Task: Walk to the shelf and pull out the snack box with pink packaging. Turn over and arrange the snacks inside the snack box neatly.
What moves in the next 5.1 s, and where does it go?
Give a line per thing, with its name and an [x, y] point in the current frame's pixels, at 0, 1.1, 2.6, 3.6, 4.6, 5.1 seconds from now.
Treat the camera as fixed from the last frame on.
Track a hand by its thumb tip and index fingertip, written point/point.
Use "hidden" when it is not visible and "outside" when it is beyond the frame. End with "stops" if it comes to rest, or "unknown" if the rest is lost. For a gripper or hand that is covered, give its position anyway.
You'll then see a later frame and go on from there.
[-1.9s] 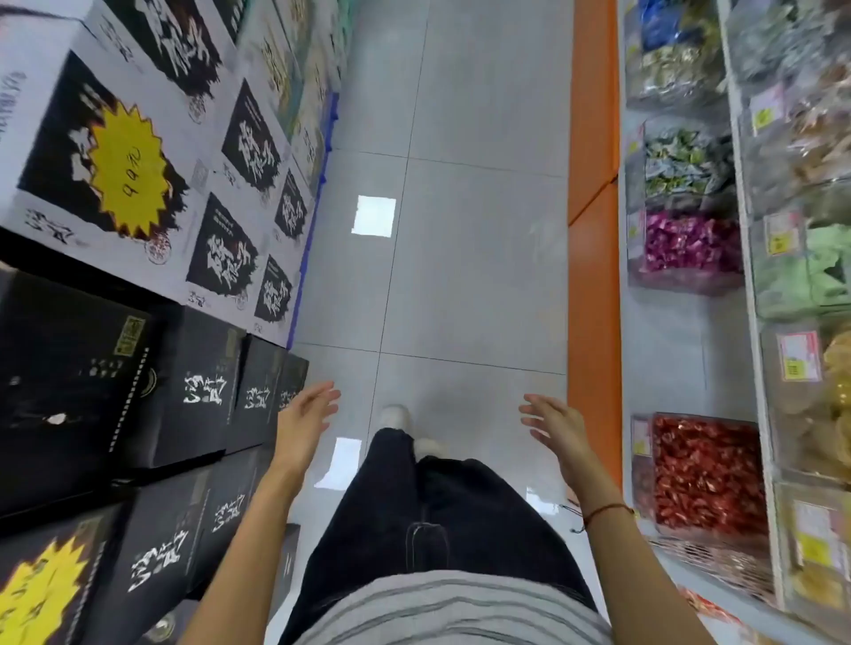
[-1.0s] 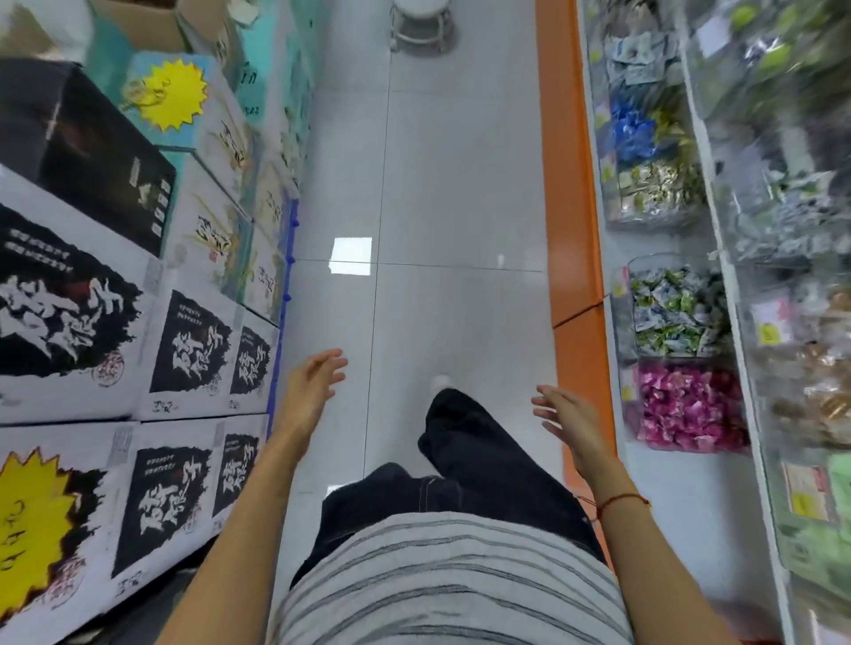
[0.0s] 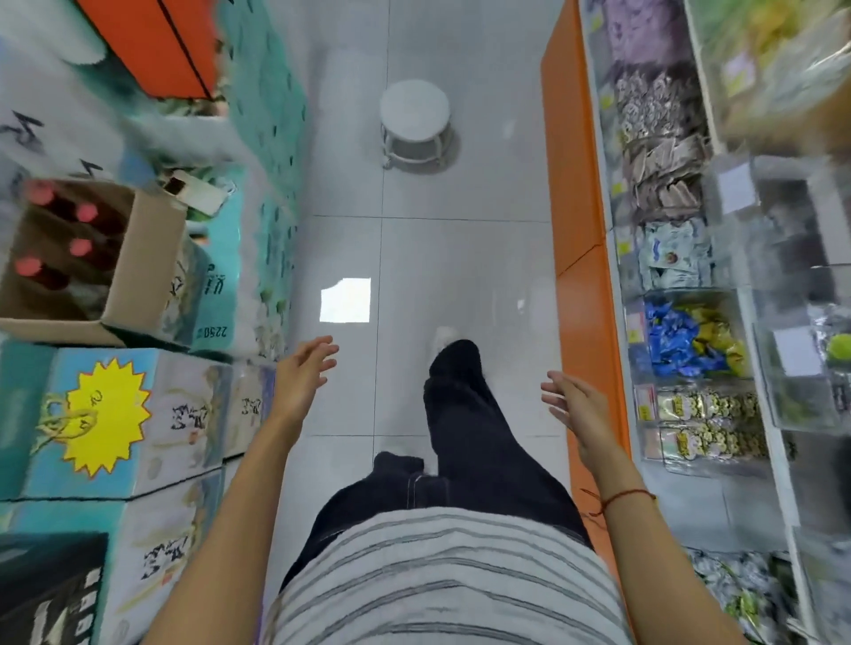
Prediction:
clear bin of pink snacks: [645, 32] [645, 32] [640, 28] [630, 37] [606, 16] [608, 19]
left hand: [329, 344]/[332, 338] outside outside outside/[613, 0] outside outside
right hand: [555, 378]/[546, 375] outside/[581, 1] [606, 26]/[620, 26] [631, 63]/[646, 61] [589, 23]/[612, 17] [584, 26]/[603, 26]

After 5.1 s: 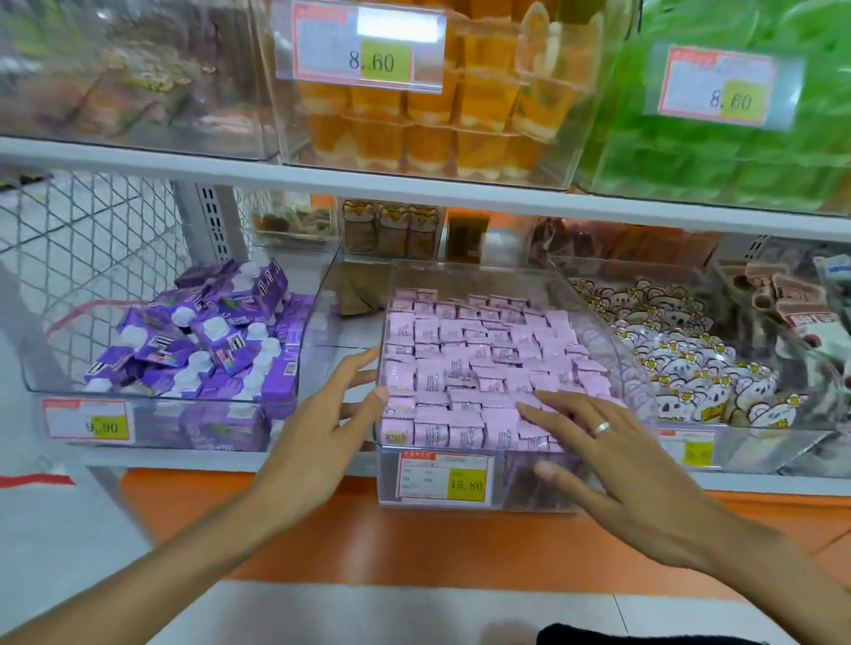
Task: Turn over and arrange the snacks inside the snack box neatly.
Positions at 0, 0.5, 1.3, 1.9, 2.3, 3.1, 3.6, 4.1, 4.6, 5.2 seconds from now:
pink snack packet: hidden [383, 423] [409, 351] [399, 362] [397, 356] [386, 421] [377, 426] stops
pink snack packet: hidden hidden hidden hidden hidden hidden hidden [387, 391] [422, 338] [399, 347]
left hand: [385, 385]/[393, 342] [373, 401]/[381, 354] [411, 393]/[403, 335] [385, 357]/[380, 326] [400, 391]/[404, 331] [403, 430]/[389, 390] [374, 414]/[363, 365] [395, 409]/[371, 358] [384, 395]/[388, 287] [367, 333]/[369, 315]
right hand: [543, 467]/[512, 408] [374, 428]/[379, 408] [471, 315]/[452, 326] [430, 346]/[421, 347] [407, 365]/[417, 308] [416, 427]/[409, 400] [417, 389]/[411, 394] [376, 376]/[383, 383] [477, 290]/[457, 302] [407, 356]/[401, 317]

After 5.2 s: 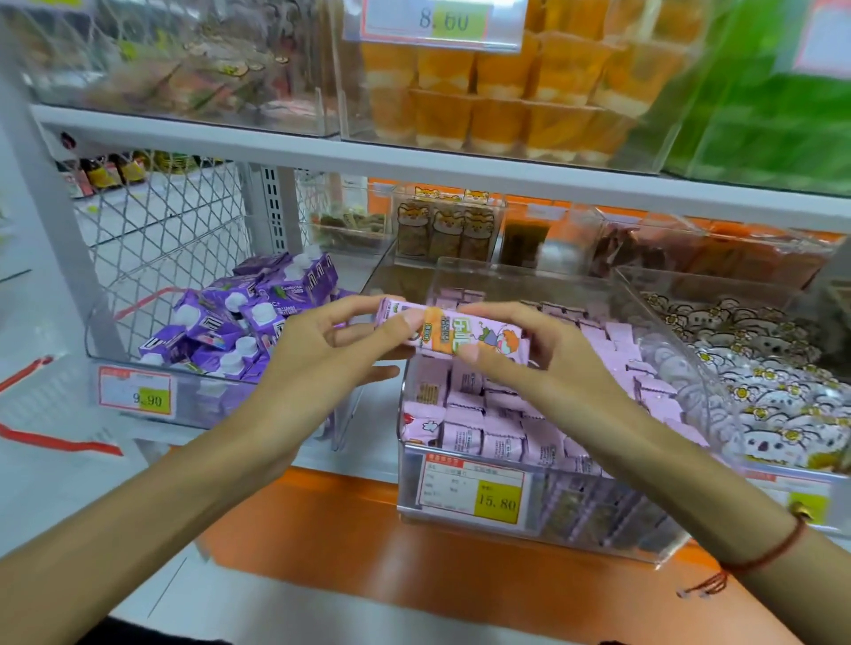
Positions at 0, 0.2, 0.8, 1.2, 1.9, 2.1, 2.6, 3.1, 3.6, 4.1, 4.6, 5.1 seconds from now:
pink snack packet: [452, 332] [480, 307] [443, 352] [425, 403] [414, 398] stops
pink snack packet: hidden hidden hidden hidden [424, 363] [448, 299] [443, 309] [430, 290] [462, 304] [420, 375] stops
pink snack packet: hidden hidden hidden hidden hidden hidden hidden hidden hidden hidden [426, 358] [430, 323]
left hand: [415, 319]/[419, 303] [455, 353]/[430, 326] [435, 353]/[452, 296] [423, 364]/[416, 309] [422, 376]/[422, 325] [415, 360]/[416, 321] [425, 351]/[427, 290] [386, 293]/[374, 281] [406, 351]/[408, 311] [409, 360]/[421, 330] [438, 358]/[446, 342] [423, 277]/[426, 281]
right hand: [457, 350]/[453, 308] [497, 323]/[495, 286] [419, 374]/[444, 319] [440, 392]/[430, 390] [423, 340]/[424, 352] [482, 249]/[471, 252] [500, 271]/[481, 296] [447, 298]/[500, 232] [473, 296]/[507, 248] [432, 379]/[417, 369] [453, 386]/[423, 358] [449, 388]/[421, 362]

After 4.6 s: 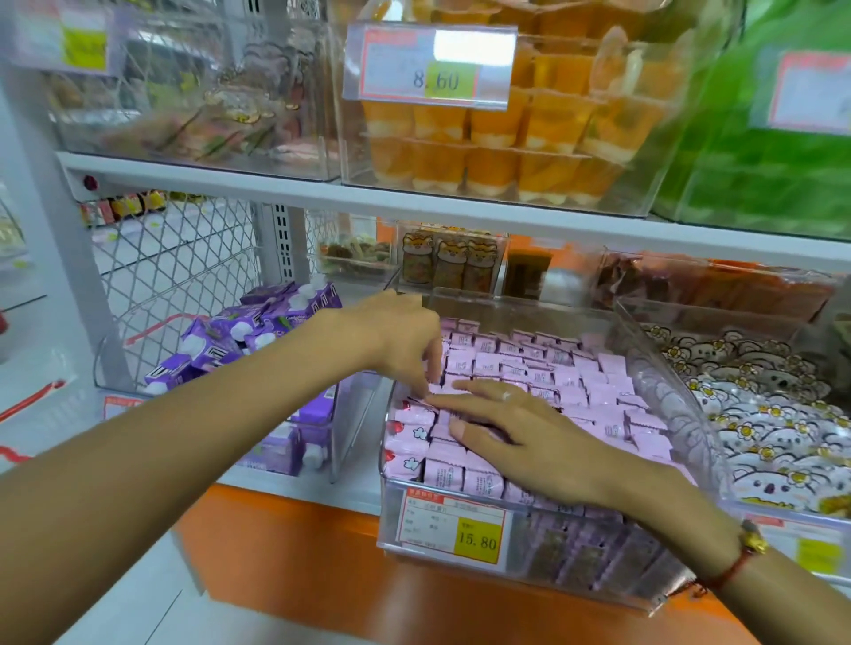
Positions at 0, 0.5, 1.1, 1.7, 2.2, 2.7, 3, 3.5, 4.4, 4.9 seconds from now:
pink snack packet: [423, 391] [427, 356] [405, 324] [456, 327] [463, 315] [434, 325] [426, 367] [419, 393] stops
pink snack packet: hidden hidden hidden hidden hidden hidden hidden hidden [430, 364] [426, 308]
left hand: [435, 390]/[444, 374] [421, 311]/[424, 314] [358, 277]/[363, 282] [430, 337]/[438, 305] [439, 344]/[437, 312] [427, 315]/[445, 271] [424, 359]/[440, 333] [419, 349]/[424, 342] [449, 333]/[448, 337] [401, 254]/[409, 256]
right hand: [448, 421]/[419, 391] [444, 423]/[418, 395] [442, 353]/[464, 299] [513, 289]/[466, 312] [485, 316]/[502, 291] [451, 383]/[463, 342] [454, 404]/[452, 378] [432, 397]/[418, 384] [445, 407]/[430, 380] [442, 408]/[432, 378]

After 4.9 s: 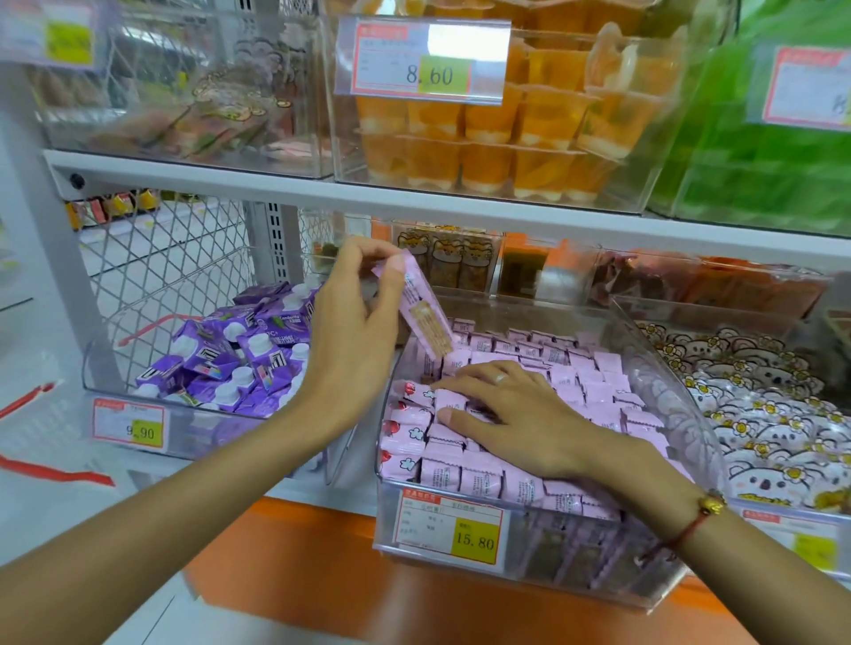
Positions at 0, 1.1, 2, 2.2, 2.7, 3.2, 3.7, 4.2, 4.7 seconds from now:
pink snack packet: [422, 307] [451, 310] [421, 378] stops
pink snack packet: hidden hidden hidden hidden [429, 351] [429, 347] [420, 301] [438, 309] [454, 300]
left hand: [396, 252]/[403, 254] [432, 334]/[405, 304] [422, 381]/[417, 369] [412, 350]/[414, 339] [436, 357]/[443, 339] [442, 334]/[445, 332] [388, 262]/[391, 261] [398, 270]/[397, 267] [433, 314]/[423, 295]
right hand: [438, 408]/[428, 378] [472, 314]/[470, 296] [426, 371]/[422, 366] [430, 374]/[418, 372] [439, 369]/[420, 356] [440, 382]/[420, 364] [438, 375]/[420, 368] [454, 315]/[452, 294] [485, 294]/[489, 279]

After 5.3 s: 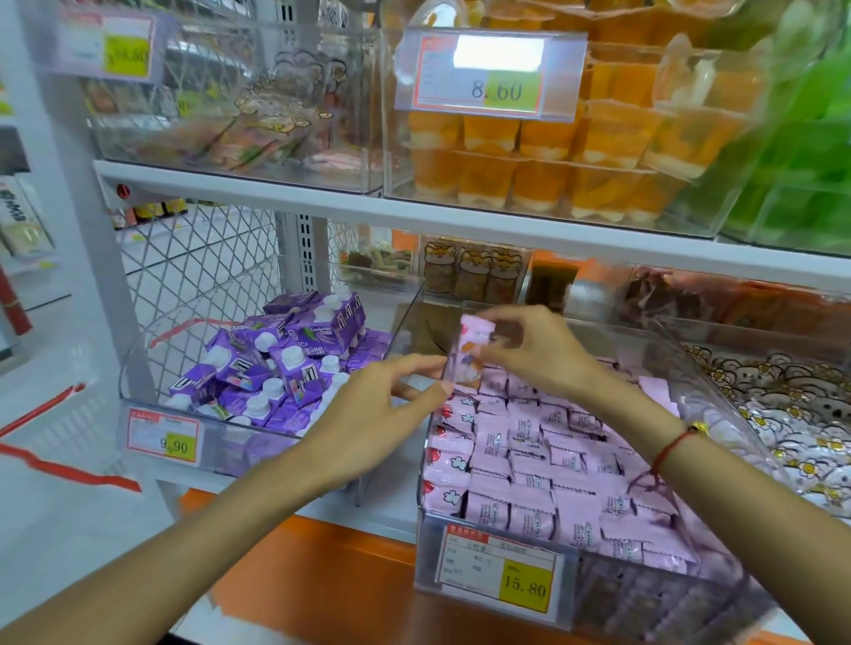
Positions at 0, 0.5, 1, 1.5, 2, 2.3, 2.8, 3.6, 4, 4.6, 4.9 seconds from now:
pink snack packet: [468, 352] [463, 378] stops
pink snack packet: hidden hidden [471, 358] [476, 332] [446, 315] [481, 341] [491, 330] [456, 332] [483, 320] [465, 365] [465, 362]
left hand: [453, 379]/[464, 356] [449, 372]/[453, 353] [474, 362]/[480, 352] [475, 292]/[476, 297] [395, 290]/[405, 286] [426, 282]/[429, 283] [464, 337]/[446, 312] [488, 339]/[460, 273] [449, 371]/[452, 342] [448, 361]/[458, 360] [448, 362]/[457, 353]
right hand: [467, 353]/[468, 313] [479, 387]/[462, 365] [486, 387]/[466, 360] [480, 388]/[462, 368] [486, 341]/[511, 272] [495, 341]/[482, 329] [514, 329]/[514, 306] [464, 362]/[458, 317] [477, 322]/[497, 286] [477, 358]/[468, 371] [467, 347]/[467, 342]

